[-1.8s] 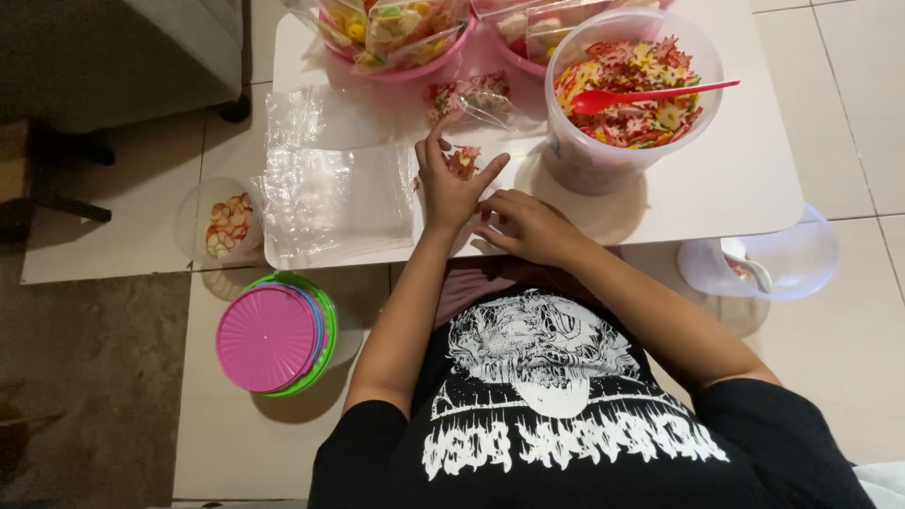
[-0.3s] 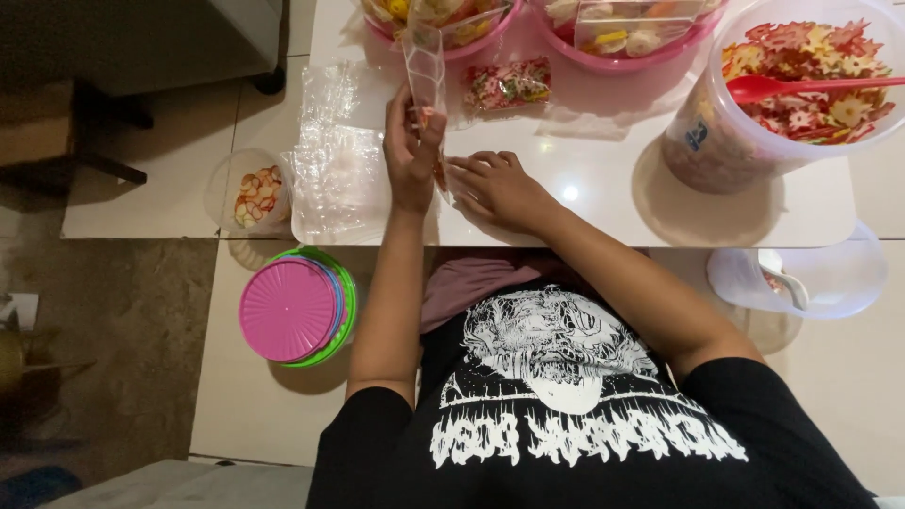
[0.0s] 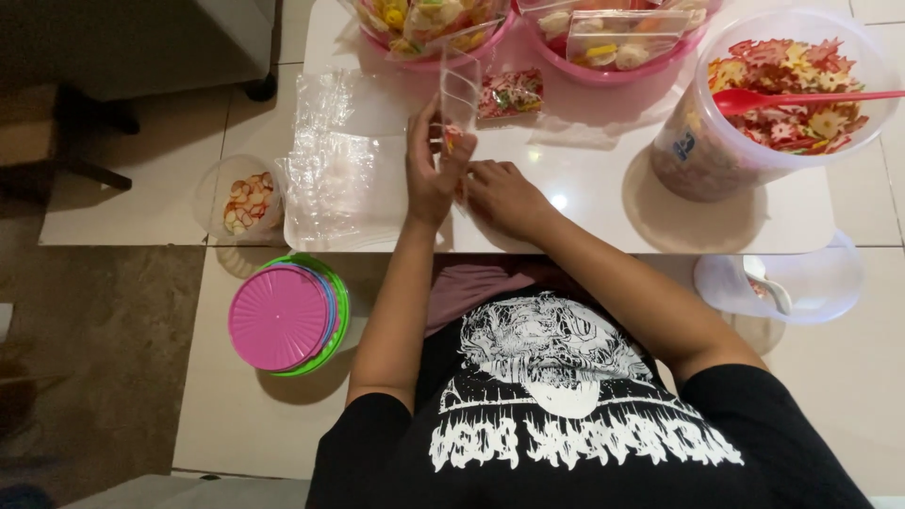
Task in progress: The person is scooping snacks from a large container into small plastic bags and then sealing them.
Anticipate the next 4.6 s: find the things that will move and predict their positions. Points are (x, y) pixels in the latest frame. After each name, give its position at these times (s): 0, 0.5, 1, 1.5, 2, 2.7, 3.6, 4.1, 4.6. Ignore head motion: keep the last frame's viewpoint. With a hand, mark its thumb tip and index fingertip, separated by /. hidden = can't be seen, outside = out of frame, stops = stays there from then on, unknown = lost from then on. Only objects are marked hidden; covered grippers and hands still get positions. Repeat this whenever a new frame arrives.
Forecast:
small clear plastic bag with snacks: (455, 127) (515, 167) (517, 161) (562, 120) (531, 148) (551, 145) (525, 130) (524, 133) (526, 141)
left hand: (473, 142)/(445, 97) (551, 180)/(516, 119) (553, 177)/(513, 117) (493, 143)/(488, 108) (536, 172)/(529, 137) (551, 182)/(546, 142) (513, 148)/(515, 135) (525, 152)/(521, 138) (532, 170)/(524, 142)
right hand: (470, 205)/(463, 188) (592, 131)/(595, 126) (593, 105)/(583, 103) (547, 146)/(557, 126) (541, 182)/(546, 162) (531, 180)/(542, 170) (525, 156)/(534, 163) (532, 150)/(537, 156) (528, 176)/(533, 143)

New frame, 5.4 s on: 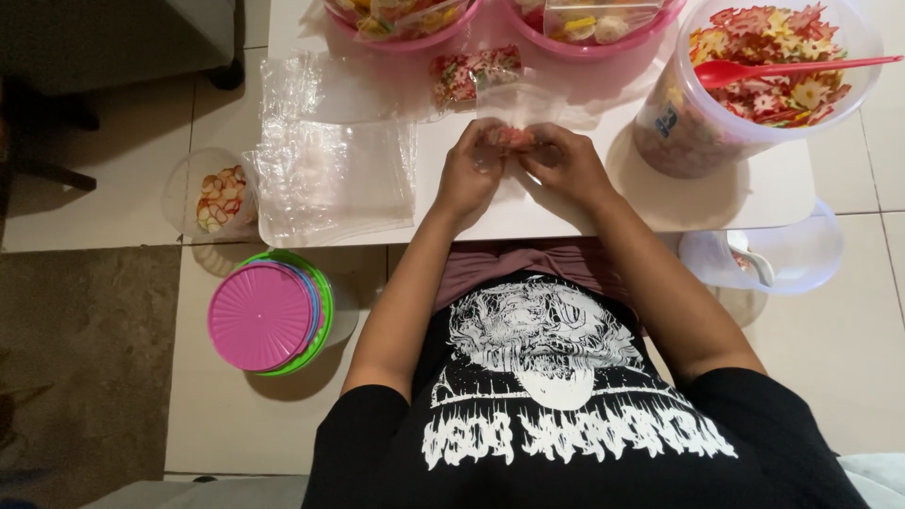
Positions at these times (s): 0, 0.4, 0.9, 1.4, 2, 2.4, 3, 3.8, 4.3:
left hand: (511, 163)/(509, 133) (513, 158)/(507, 126) (507, 158)/(509, 127) (520, 159)/(510, 142) (518, 155)/(509, 146) (524, 160)/(511, 147) stops
right hand: (516, 165)/(521, 141) (522, 162)/(523, 142) (525, 161)/(523, 144) (521, 165)/(522, 138) (514, 164)/(516, 143) (518, 161)/(518, 146) (517, 164)/(517, 151) (513, 166)/(529, 170) (516, 174)/(522, 166)

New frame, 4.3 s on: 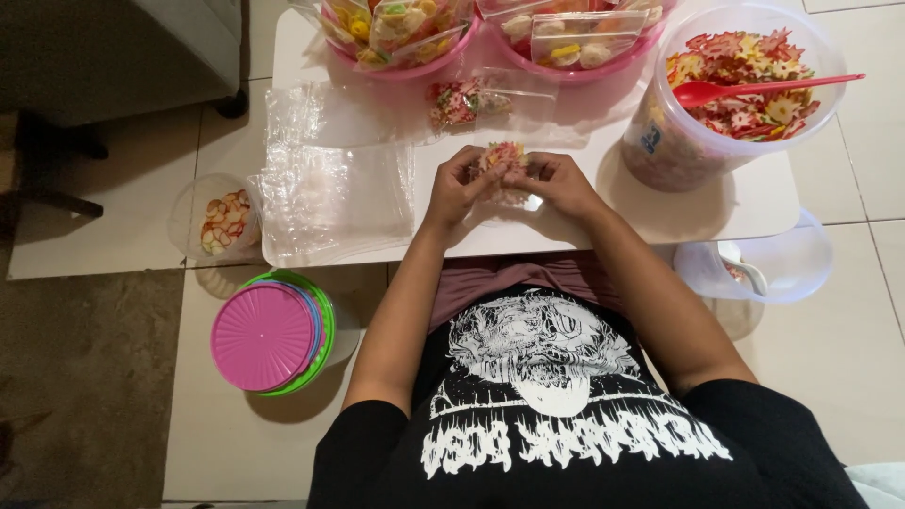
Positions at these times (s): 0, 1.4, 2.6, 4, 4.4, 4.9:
small clear plastic bag with snacks: (505, 150) (492, 139) (495, 177) (492, 184) stops
large clear snack container: (727, 98) (727, 98) (701, 115) (656, 119) stops
red plastic spoon: (758, 88) (758, 88) (758, 88) (651, 104) (684, 68) (659, 119)
left hand: (514, 177)/(506, 167) (492, 157)/(468, 121) (528, 181)/(490, 119) (525, 191)/(486, 124) stops
right hand: (510, 187)/(516, 180) (507, 175)/(509, 156) (623, 121)/(637, 115) (670, 108)/(679, 90) (706, 68)/(701, 54) (678, 118)/(680, 94)

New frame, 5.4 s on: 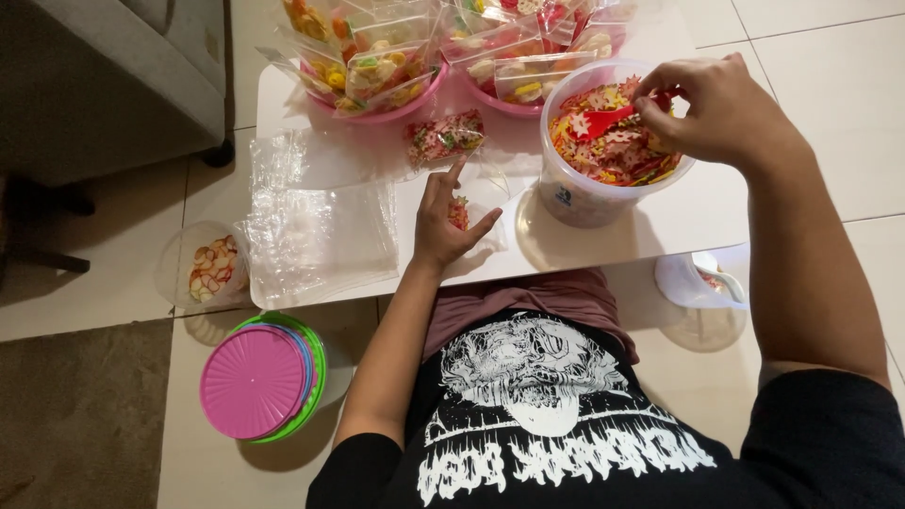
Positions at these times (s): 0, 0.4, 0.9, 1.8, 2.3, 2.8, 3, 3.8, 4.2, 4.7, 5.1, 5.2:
red plastic spoon: (619, 115) (617, 116) (617, 113) (622, 77) (615, 123) (606, 130) (608, 128) (618, 106) (595, 96) (539, 120) (619, 118) (610, 132)
right hand: (649, 109)/(647, 91) (642, 114)/(642, 102) (648, 113)/(646, 96) (653, 61)/(660, 66) (634, 120)/(639, 108) (635, 128)/(637, 106) (638, 126)/(638, 106) (644, 104)/(650, 90) (627, 92)/(629, 82) (558, 110)/(565, 104) (639, 103)/(640, 102) (626, 130)/(626, 120)

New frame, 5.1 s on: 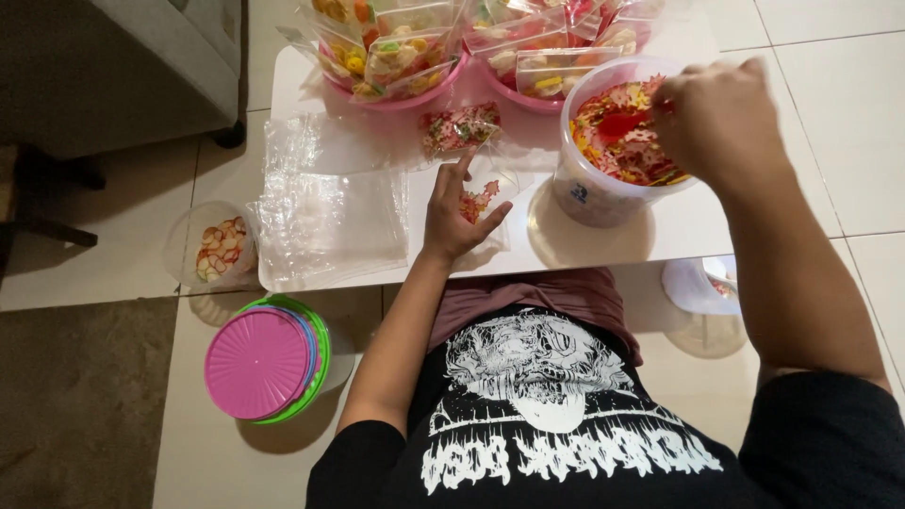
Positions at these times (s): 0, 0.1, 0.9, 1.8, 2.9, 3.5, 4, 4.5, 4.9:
red plastic spoon: (639, 117) (628, 132) (634, 122) (627, 119) (628, 132) (625, 137) (635, 120) (635, 140) (634, 132)
right hand: (660, 103)/(661, 103) (645, 131)/(645, 120) (657, 119)/(663, 103) (659, 117)/(658, 103) (647, 133)/(650, 115) (652, 136)/(658, 125) (653, 117)/(658, 106) (645, 143)/(652, 124) (656, 132)/(657, 116)

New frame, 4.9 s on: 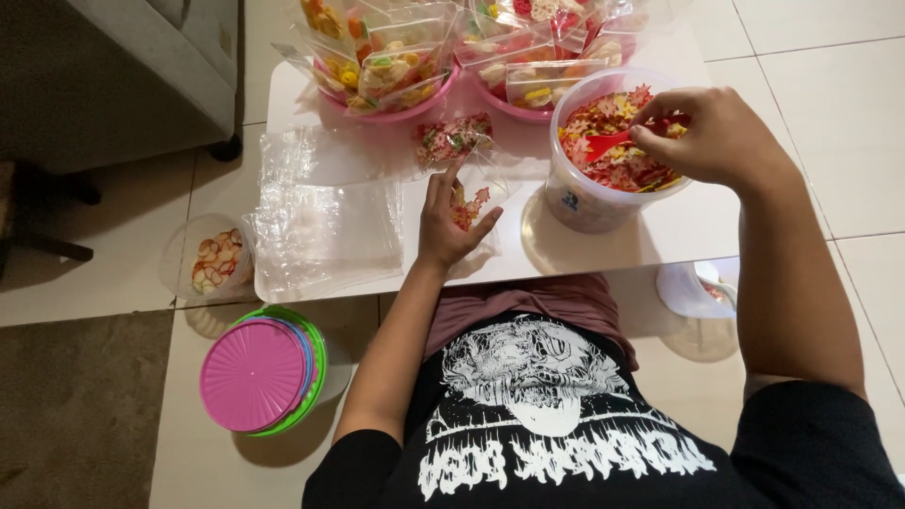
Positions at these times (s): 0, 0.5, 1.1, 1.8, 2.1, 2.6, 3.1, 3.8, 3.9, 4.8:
red plastic spoon: (622, 137) (616, 138) (542, 132) (611, 144) (617, 148) (618, 114) (550, 121) (634, 103) (634, 106) (640, 112)
right hand: (643, 137)/(644, 122) (640, 135)/(640, 123) (557, 117)/(569, 112) (633, 151)/(641, 132) (635, 153)/(644, 139) (643, 125)/(647, 101) (565, 122)/(570, 109) (657, 105)/(664, 94) (659, 108)/(668, 99) (669, 110)/(675, 103)

